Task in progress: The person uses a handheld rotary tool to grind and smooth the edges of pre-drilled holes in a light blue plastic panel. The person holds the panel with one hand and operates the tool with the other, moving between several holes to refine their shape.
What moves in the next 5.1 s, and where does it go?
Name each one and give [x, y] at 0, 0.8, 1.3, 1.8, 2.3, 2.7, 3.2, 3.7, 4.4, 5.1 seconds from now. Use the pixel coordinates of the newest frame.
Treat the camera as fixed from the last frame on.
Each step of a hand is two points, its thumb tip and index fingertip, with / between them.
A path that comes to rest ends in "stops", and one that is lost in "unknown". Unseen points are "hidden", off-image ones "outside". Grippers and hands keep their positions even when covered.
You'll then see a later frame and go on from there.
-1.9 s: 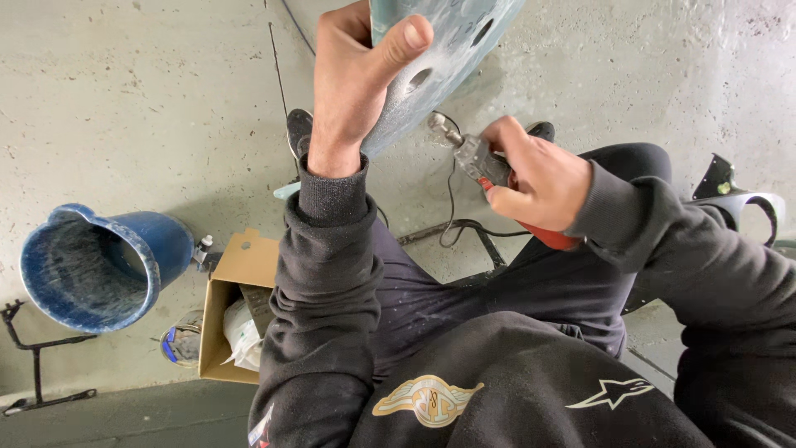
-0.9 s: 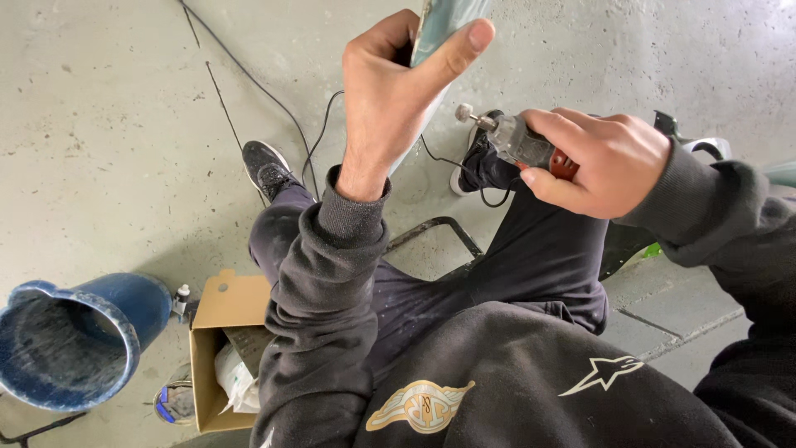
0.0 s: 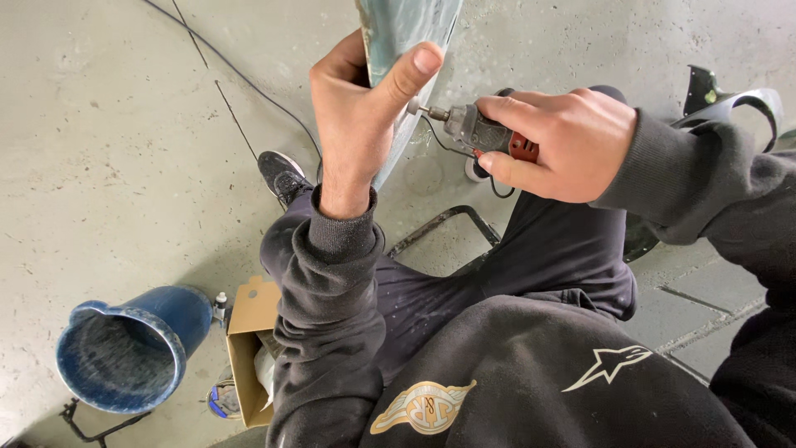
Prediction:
red and grey rotary tool: [495, 134] [490, 130] [491, 129] [491, 131] [492, 128] [491, 129] [490, 132] [491, 133] [488, 136] [481, 142]
right hand: [485, 161]/[479, 112] [479, 156]/[481, 111] [481, 156]/[485, 114] [481, 154]/[483, 116] [479, 153]/[481, 111] [481, 154]/[484, 116] [480, 156]/[479, 113] [477, 160]/[479, 114] [476, 162]/[476, 114] [469, 166]/[473, 113]

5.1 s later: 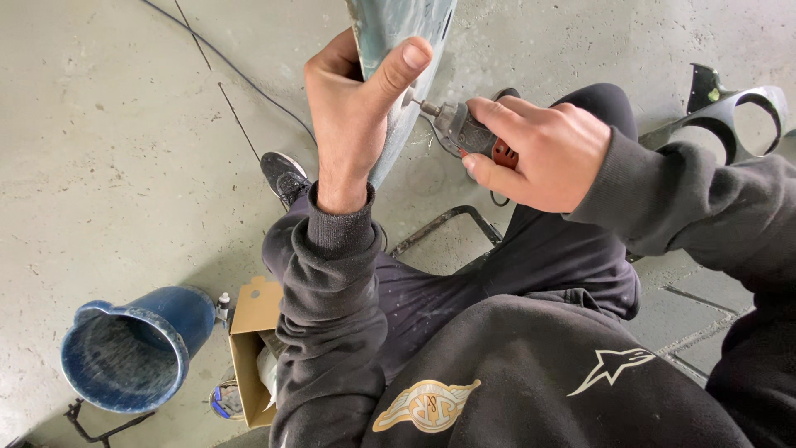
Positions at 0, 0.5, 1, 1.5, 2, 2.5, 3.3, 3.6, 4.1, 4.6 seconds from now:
red and grey rotary tool: [481, 138] [476, 138] [476, 139] [483, 133] [479, 127] [479, 124] [494, 136] [487, 127] [483, 119] [498, 149]
left hand: [425, 43]/[381, 88] [418, 38]/[380, 79] [417, 40]/[371, 86] [412, 40]/[366, 86] [412, 39]/[376, 81] [406, 37]/[361, 82] [404, 36]/[360, 85] [408, 40]/[365, 84] [405, 39]/[360, 83] [381, 45]/[358, 84]
right hand: [469, 162]/[474, 109] [464, 161]/[469, 115] [462, 161]/[465, 111] [470, 157]/[471, 104] [467, 152]/[470, 104] [465, 148]/[470, 96] [485, 163]/[486, 117] [478, 152]/[481, 108] [472, 143]/[475, 96] [479, 178]/[481, 132]

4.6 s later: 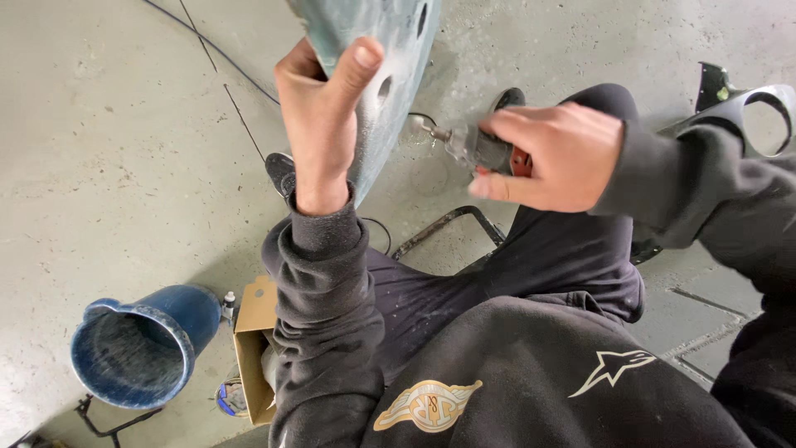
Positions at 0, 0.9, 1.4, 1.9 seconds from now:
light blue plastic panel: [379, 44] [341, 34] [339, 50] [383, 66]
left hand: [374, 52]/[354, 89] [348, 136]/[346, 114] [347, 153]/[339, 118] [377, 99]/[349, 146]
right hand: [476, 181]/[479, 135] [474, 138]/[469, 127] [485, 154]/[469, 131] [476, 164]/[465, 152]

